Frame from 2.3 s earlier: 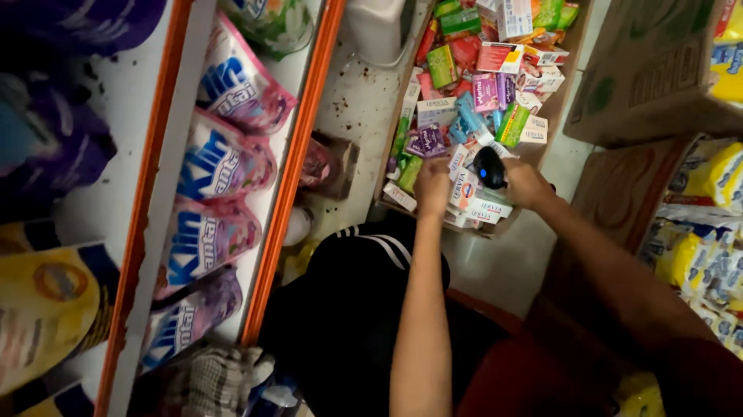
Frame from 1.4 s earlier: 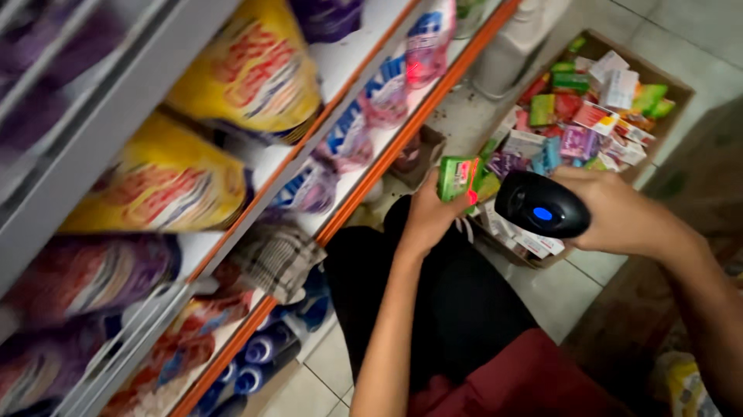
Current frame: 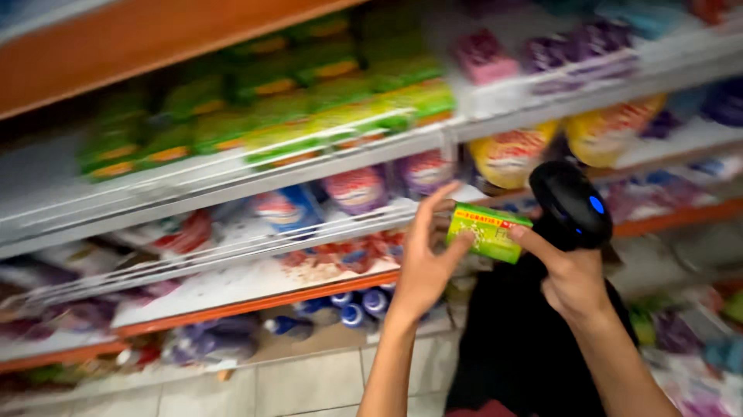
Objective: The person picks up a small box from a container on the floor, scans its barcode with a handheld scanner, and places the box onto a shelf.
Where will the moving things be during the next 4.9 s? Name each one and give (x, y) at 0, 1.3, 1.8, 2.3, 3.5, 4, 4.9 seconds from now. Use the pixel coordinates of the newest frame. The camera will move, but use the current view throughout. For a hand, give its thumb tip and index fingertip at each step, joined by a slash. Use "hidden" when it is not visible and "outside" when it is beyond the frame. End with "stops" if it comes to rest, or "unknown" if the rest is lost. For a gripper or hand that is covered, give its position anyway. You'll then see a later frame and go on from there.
black handheld barcode scanner: (569, 206) (400, 143) (391, 146) (394, 150) (742, 398) (643, 311) (704, 339)
small green soap box: (488, 232) (235, 147) (245, 140) (247, 135) hidden hidden hidden
small green soap box: (631, 304) (631, 304) (631, 304) (631, 304) (631, 304) (645, 310) (675, 324)
left hand: (472, 239)/(457, 185) (251, 153)/(222, 154) (257, 147)/(229, 146) (251, 143)/(246, 149) (715, 318)/(718, 311) (671, 293)/(673, 289) (682, 304)/(665, 308)
right hand: (517, 236)/(538, 196) (371, 178)/(370, 165) (367, 181)/(369, 176) (372, 185)/(375, 172) (706, 392)/(712, 396) (624, 317)/(638, 323) (676, 338)/(675, 334)

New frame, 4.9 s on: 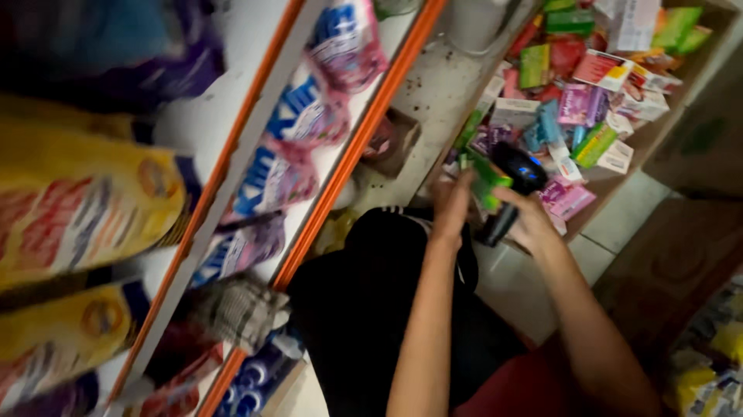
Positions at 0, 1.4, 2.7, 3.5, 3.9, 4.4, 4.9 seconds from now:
black handheld barcode scanner: (517, 171) (519, 223) (252, 412) outside outside outside outside
small green soap box: (488, 182) (419, 283) outside outside outside outside outside
left hand: (473, 169)/(471, 177) (416, 279)/(420, 219) outside outside outside outside outside
right hand: (497, 193)/(498, 184) (505, 262)/(500, 234) outside outside outside outside outside

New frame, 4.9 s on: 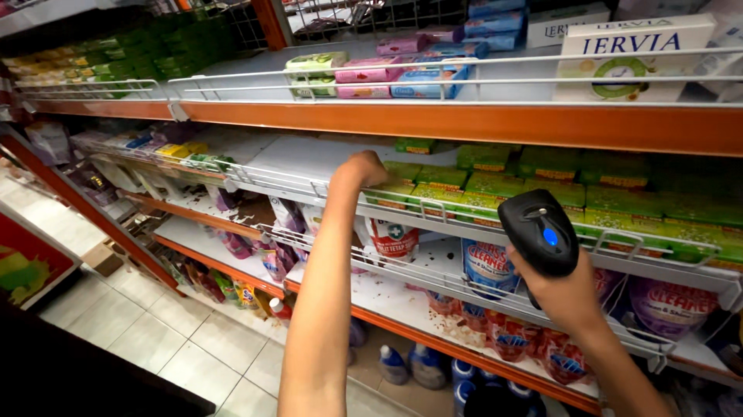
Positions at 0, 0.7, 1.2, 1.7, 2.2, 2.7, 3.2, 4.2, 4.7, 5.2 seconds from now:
black handheld barcode scanner: (539, 233) (560, 243) outside outside outside outside outside outside outside outside
small green soap box: (391, 185) (399, 189) hidden hidden hidden hidden hidden hidden (474, 188) (474, 188)
left hand: (400, 183)/(377, 171) (400, 166)/(386, 154) (712, 372)/(721, 355) outside outside outside outside outside (737, 392)/(740, 309) outside
right hand: (510, 254)/(514, 247) (530, 262)/(536, 255) (710, 411)/(738, 390) outside outside outside outside outside outside outside

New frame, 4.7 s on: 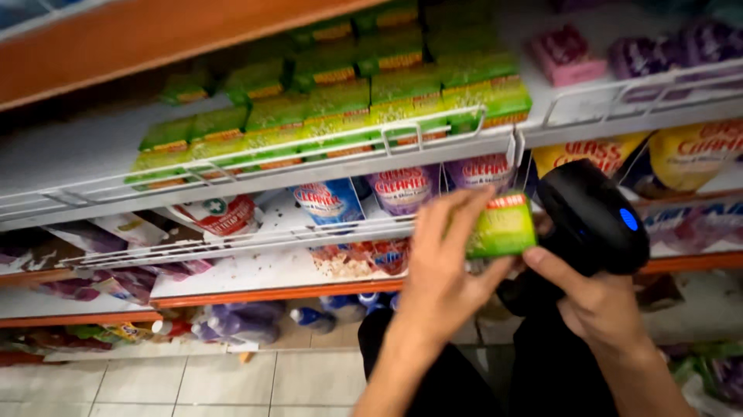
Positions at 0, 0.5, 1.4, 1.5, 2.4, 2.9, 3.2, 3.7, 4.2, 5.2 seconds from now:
black handheld barcode scanner: (590, 220) (684, 183) (708, 201) (721, 196) (722, 343) (719, 315) (711, 311) (735, 361) outside (668, 298)
small green soap box: (499, 226) (505, 43) (468, 75) stops
small green soap box: (711, 305) (711, 305) (711, 305) (711, 305) (711, 305) (711, 312) (711, 317) (711, 325) (699, 322) (601, 281)
left hand: (510, 257)/(490, 186) (519, 89)/(511, 9) (589, 76)/(589, 42) (652, 152)/(654, 127) (686, 328)/(687, 319) (692, 323)/(693, 320) (693, 327)/(697, 324) (694, 320)/(684, 300) (693, 313)/(699, 323) (560, 267)/(572, 259)
right hand: (532, 256)/(544, 217) (601, 207)/(615, 185) (632, 218)/(644, 189) (644, 222)/(660, 191) (697, 333)/(701, 345) (694, 299)/(694, 313) (681, 300)/(693, 318) (701, 345)/(706, 354) (720, 385)/outside (607, 306)/(628, 285)

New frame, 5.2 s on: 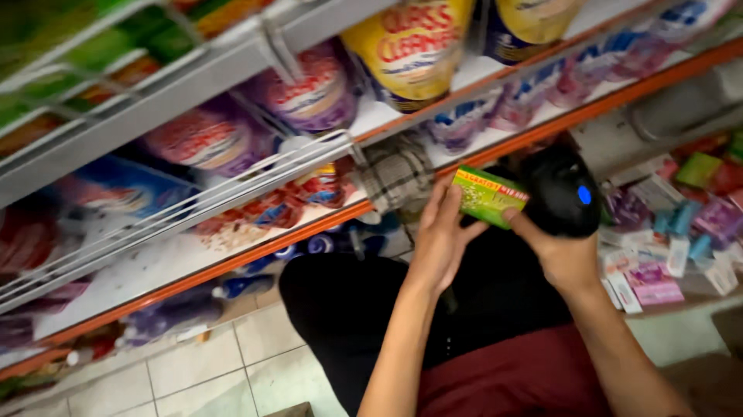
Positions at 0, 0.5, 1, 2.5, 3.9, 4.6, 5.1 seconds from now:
black handheld barcode scanner: (560, 191) (471, 174) (376, 109) (401, 103) (460, 100) (676, 249) (598, 200)
small green soap box: (490, 197) (366, 223) outside (132, 48) (14, 91) hidden hidden
left hand: (456, 190)/(468, 177) (412, 260)/(364, 197) (195, 176)/(40, 71) (247, 18)/outside (307, 13)/outside (641, 199)/(647, 191) (591, 191)/(592, 186)
right hand: (508, 215)/(523, 189) (423, 221)/(431, 175) (315, 182)/(324, 139) (349, 168)/(357, 140) (410, 149)/(417, 129) (650, 256)/(657, 260) (584, 209)/(592, 205)

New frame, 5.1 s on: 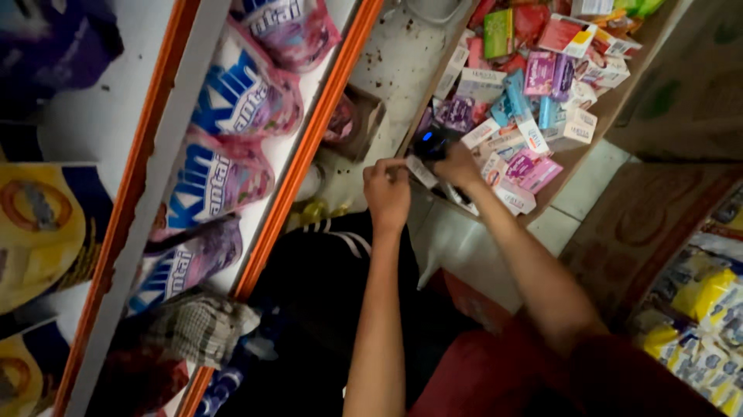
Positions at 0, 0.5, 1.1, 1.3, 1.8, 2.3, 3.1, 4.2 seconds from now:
black handheld barcode scanner: (431, 142) (414, 140) (433, 140) (460, 157) (480, 192) (477, 220) (372, 196) outside
small green soap box: hidden hidden hidden (429, 151) (422, 171) (413, 174) (343, 255) outside
left hand: (401, 168)/(399, 162) (408, 165)/(408, 156) (409, 163)/(407, 159) (423, 167)/(403, 151) (415, 173)/(417, 160) (403, 172)/(410, 164) (312, 272)/(325, 240) outside
right hand: (426, 161)/(432, 148) (411, 159)/(413, 153) (425, 159)/(429, 150) (450, 170)/(448, 161) (480, 224)/(472, 184) (510, 244)/(496, 216) (356, 236)/(354, 212) outside

